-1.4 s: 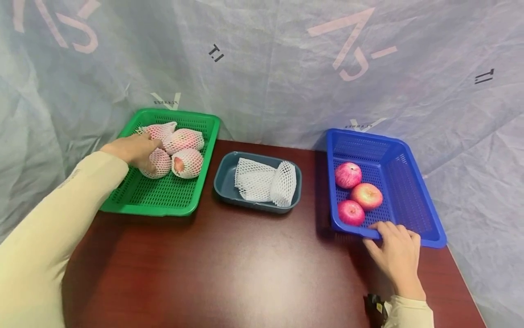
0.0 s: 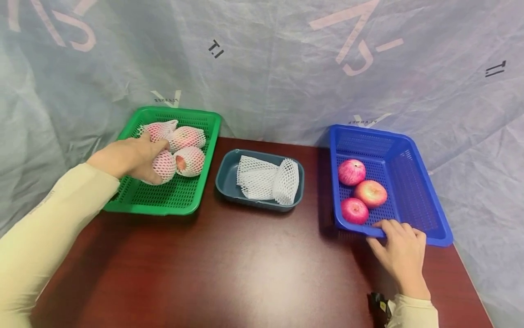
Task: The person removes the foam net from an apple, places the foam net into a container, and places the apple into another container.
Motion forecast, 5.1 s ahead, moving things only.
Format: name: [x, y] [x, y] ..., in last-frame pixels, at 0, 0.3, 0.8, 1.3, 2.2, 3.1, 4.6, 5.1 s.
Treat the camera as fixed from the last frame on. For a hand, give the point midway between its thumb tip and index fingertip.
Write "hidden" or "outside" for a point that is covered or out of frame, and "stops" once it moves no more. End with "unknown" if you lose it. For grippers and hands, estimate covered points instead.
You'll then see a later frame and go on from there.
small red apple: [160, 166] [179, 178] [233, 226] [246, 234] stops
white foam net: [160, 166] [179, 179] [233, 227] [247, 235] [261, 205] [260, 163] [253, 163] [253, 163]
left hand: [165, 166] [184, 179] [235, 227] [250, 233] [253, 200] [255, 160] [251, 224] [252, 239]

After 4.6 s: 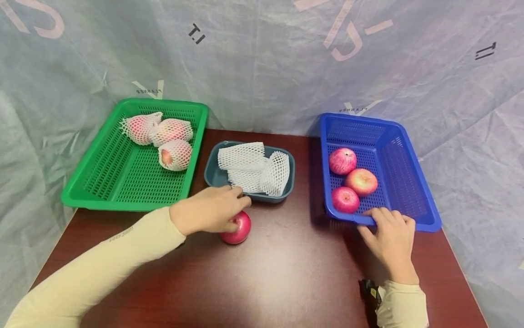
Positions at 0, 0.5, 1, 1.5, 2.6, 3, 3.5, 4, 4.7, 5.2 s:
small red apple: [235, 227] [237, 227] [278, 211] [347, 169] [345, 176] stops
left hand: [241, 218] [243, 234] [285, 217] [354, 172] [320, 182] [279, 219] [232, 180] [183, 153] [187, 153] [179, 154]

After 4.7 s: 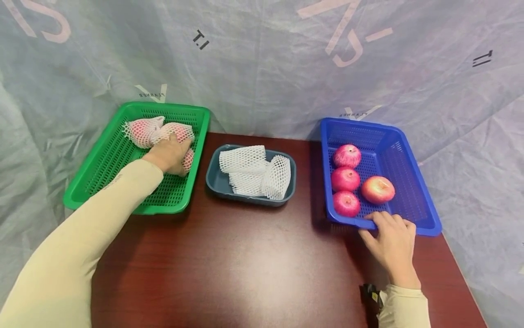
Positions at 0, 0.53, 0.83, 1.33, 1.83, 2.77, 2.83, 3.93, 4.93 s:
red apple: [180, 159] [176, 158] [190, 175] [228, 218] [233, 230] [235, 218] stops
white foam net: [183, 159] [178, 158] [191, 175] [229, 219] [234, 231] [236, 206] [239, 196] [244, 169] [243, 170]
left hand: [189, 156] [181, 157] [194, 176] [232, 219] [237, 226] [237, 195] [238, 187] [249, 190] [245, 221]

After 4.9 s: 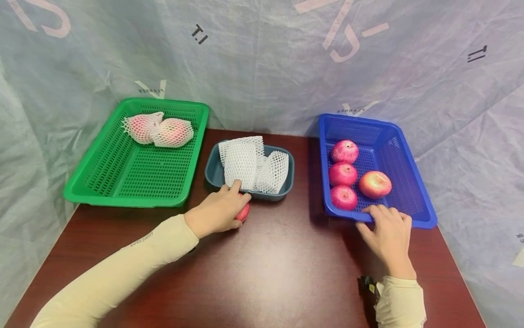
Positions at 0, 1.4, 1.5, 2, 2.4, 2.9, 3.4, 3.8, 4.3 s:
red apple: [236, 210] [349, 167] [359, 170] [379, 191] [370, 194] stops
left hand: [244, 215] [361, 172] [370, 175] [385, 195] [365, 198] [319, 202] [257, 214] [242, 202] [192, 128]

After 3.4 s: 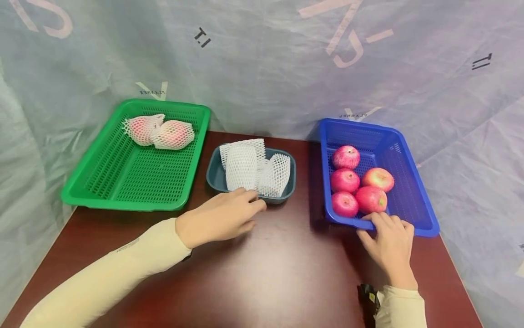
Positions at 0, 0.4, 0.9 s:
left hand: [257, 218] [242, 206] [192, 130]

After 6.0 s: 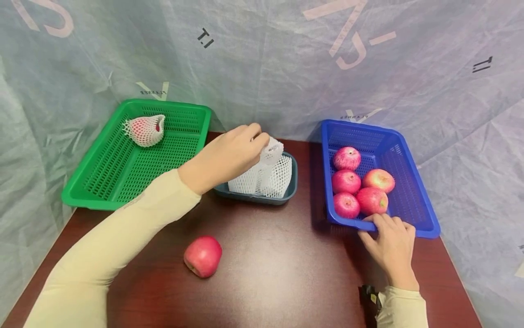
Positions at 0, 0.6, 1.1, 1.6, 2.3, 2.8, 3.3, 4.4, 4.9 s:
large red apple: [203, 257] [203, 257] [203, 257] [203, 257] [197, 250] [213, 241] [308, 194] [347, 181] [345, 180]
white foam net: [267, 153] [268, 160] [269, 167] [264, 164] stops
left hand: [258, 145] [268, 168] [264, 183] [243, 194] [209, 253] [223, 247] [316, 203] [342, 183] [291, 173]

